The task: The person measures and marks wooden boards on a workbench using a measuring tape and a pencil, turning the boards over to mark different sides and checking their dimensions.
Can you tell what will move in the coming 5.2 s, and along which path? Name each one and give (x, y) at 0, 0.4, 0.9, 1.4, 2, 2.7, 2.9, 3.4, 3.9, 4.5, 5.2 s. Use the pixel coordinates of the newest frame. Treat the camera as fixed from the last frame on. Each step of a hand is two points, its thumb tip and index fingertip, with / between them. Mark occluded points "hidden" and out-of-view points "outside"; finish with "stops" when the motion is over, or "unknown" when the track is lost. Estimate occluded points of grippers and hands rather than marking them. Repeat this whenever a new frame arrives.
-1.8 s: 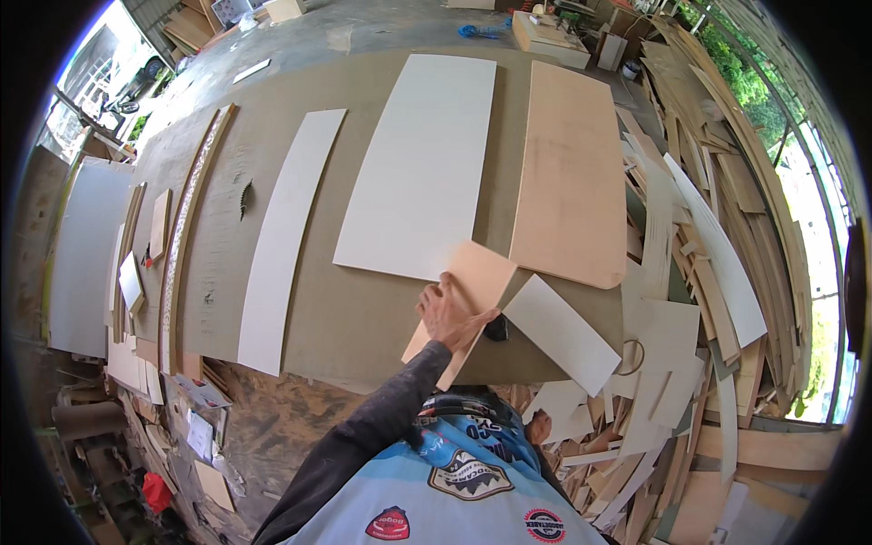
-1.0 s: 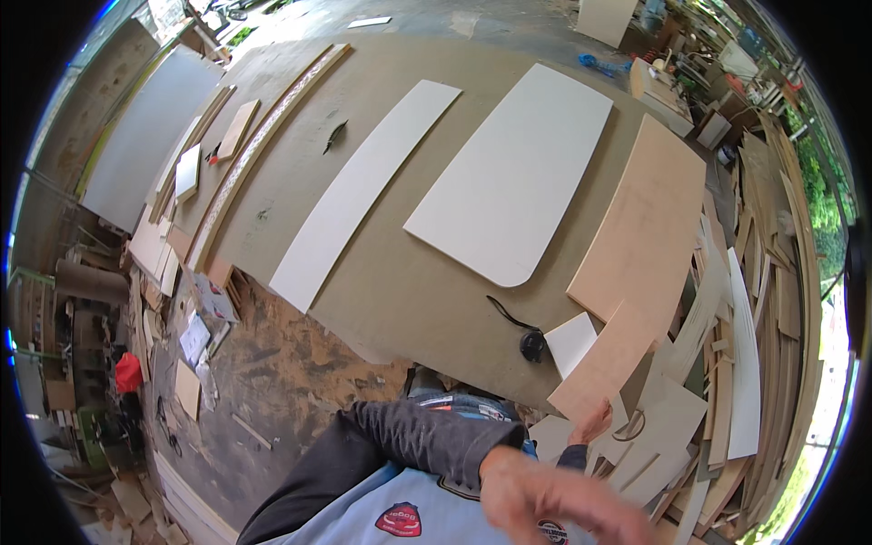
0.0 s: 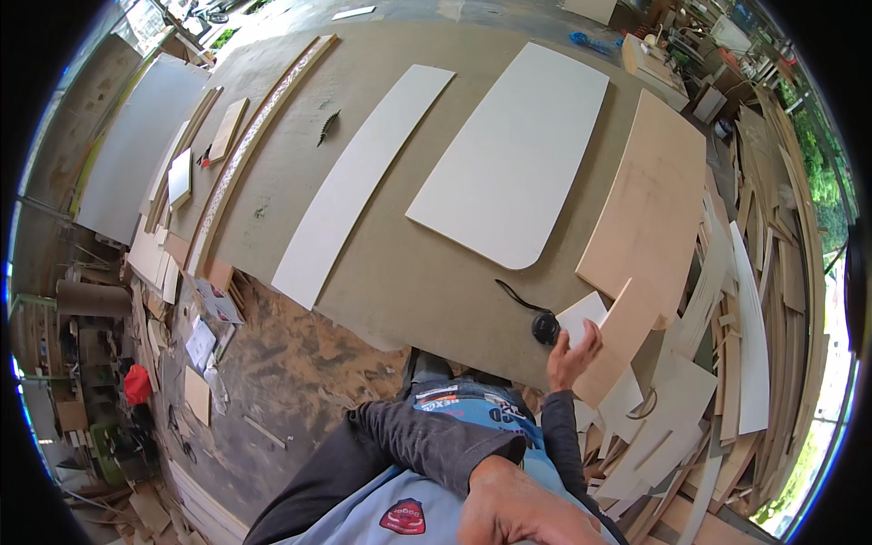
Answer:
black and yellow tape measure: (545, 328) (545, 328) (551, 324) (492, 295) (578, 272) (572, 270) stops
left hand: outside (372, 253)/(347, 230) (345, 270)/(317, 251) (489, 305)/(487, 295) (427, 193)/(423, 191) stops
right hand: (567, 333)/(587, 321) (526, 278)/(558, 269) (537, 336)/(565, 324) (505, 307)/(511, 303) (572, 270)/(588, 273) (564, 273)/(584, 272) stops

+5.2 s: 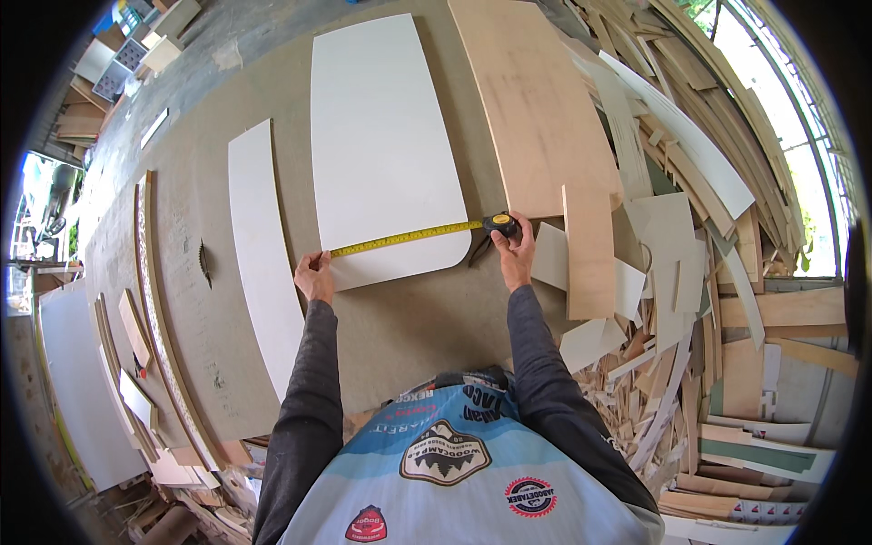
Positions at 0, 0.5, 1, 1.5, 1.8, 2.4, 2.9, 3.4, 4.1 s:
black and yellow tape measure: (500, 223) (500, 223) (500, 275) (530, 282) (524, 268) (527, 280) stops
wide white panel with rounded corner: (381, 144) (381, 144) (381, 144) (386, 139) (382, 138) (392, 162) (427, 249) (455, 307) (383, 358)
left hand: (325, 252)/(321, 254) (326, 249)/(321, 253) (381, 289)/(378, 287) (354, 274)/(323, 267) (353, 261)/(317, 251) (344, 265)/(353, 275) (341, 303)/(366, 302) (384, 326)/(383, 310) (393, 461)/(373, 437)
right hand: (492, 231)/(511, 212) (489, 229)/(508, 211) (491, 282)/(504, 263) (517, 292)/(533, 273) (484, 259)/(497, 235) (494, 253)/(501, 228) (501, 381)/(500, 349) (538, 438)/(539, 408) (545, 436)/(539, 423)

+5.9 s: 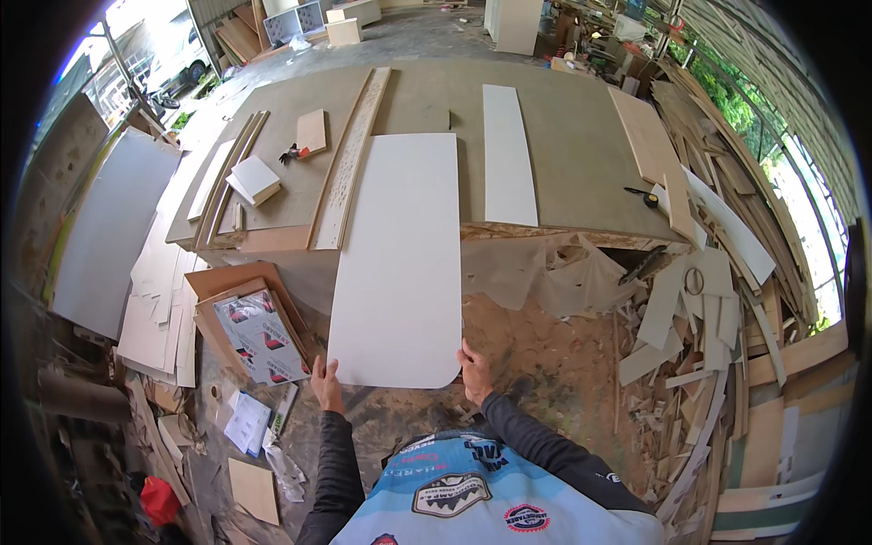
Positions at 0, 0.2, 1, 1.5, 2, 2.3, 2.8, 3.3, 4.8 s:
wide white panel with rounded corner: (401, 252) (402, 246) (398, 242) (389, 249) (395, 242) (394, 237) (388, 237) (388, 237) (401, 233)
left hand: (330, 360)/(317, 356) (330, 355)/(319, 353) (398, 366)/(402, 362) (389, 376)/(390, 371) (403, 385)/(408, 379) (403, 383)/(402, 386) (460, 406)/(457, 418) (466, 410)/(462, 417) (402, 409)/(402, 411)
right hand: (457, 351)/(460, 340) (459, 339)/(462, 328) (464, 344)/(461, 339) (557, 323)/(548, 327) (652, 302)/(648, 306) (697, 283)/(683, 287) (686, 271)/(676, 266) (664, 271)/(658, 272) (448, 229)/(448, 226)

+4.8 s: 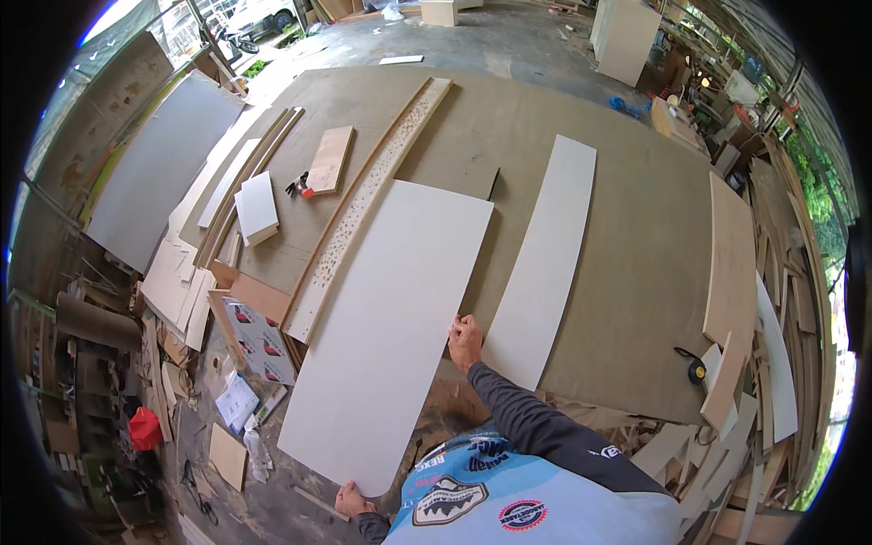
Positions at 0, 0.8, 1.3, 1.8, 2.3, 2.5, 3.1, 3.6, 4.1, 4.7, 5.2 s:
wide white panel with rounded corner: (390, 328) (396, 310) (401, 295) (401, 292) (407, 280) (409, 273) (422, 244) (421, 244) (432, 218) (432, 211) (436, 209)
left hand: (348, 482)/(348, 482) (353, 469)/(351, 472) (359, 447)/(358, 450) (358, 440)/(354, 445) (362, 433)/(360, 437) (365, 423)/(364, 428) (383, 375)/(380, 382) (382, 378)/(378, 386) (397, 339)/(391, 347) (384, 333)/(381, 295) (380, 333)/(401, 280)
right hand: (450, 328)/(452, 323) (457, 309)/(458, 306) (464, 285)/(465, 282) (438, 342)/(445, 335) (447, 332)/(451, 329) (451, 319)/(453, 320) (468, 276)/(472, 274) (448, 332)/(451, 327) (461, 297)/(463, 295) (444, 316)/(462, 293) (436, 346)/(460, 315)

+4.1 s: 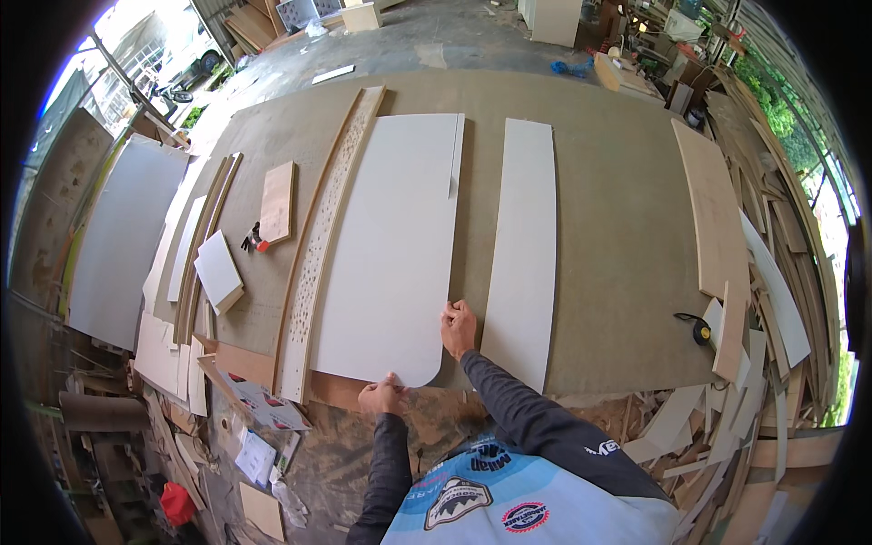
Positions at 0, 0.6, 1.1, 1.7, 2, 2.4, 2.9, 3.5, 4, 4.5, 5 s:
wide white panel with rounded corner: (392, 240) (390, 233) (394, 231) (403, 203) (403, 192) (407, 179) (408, 170) (408, 161) (409, 156) (411, 152) (410, 148)
left hand: (389, 372)/(385, 381) (375, 370)/(361, 333) (370, 370)/(377, 311) (372, 340)/(379, 280) (371, 324)/(380, 267) (374, 308)/(383, 251) (376, 288)/(387, 235) (380, 274)/(389, 222) (380, 266)/(389, 215) (381, 259)/(390, 208) (382, 250)/(391, 201)
right hand: (443, 313)/(444, 311) (430, 338)/(442, 309) (429, 370)/(446, 334) (428, 338)/(447, 301) (430, 324)/(448, 286) (428, 306)/(454, 273) (455, 301)/(470, 285) (492, 298)/(519, 282) stops

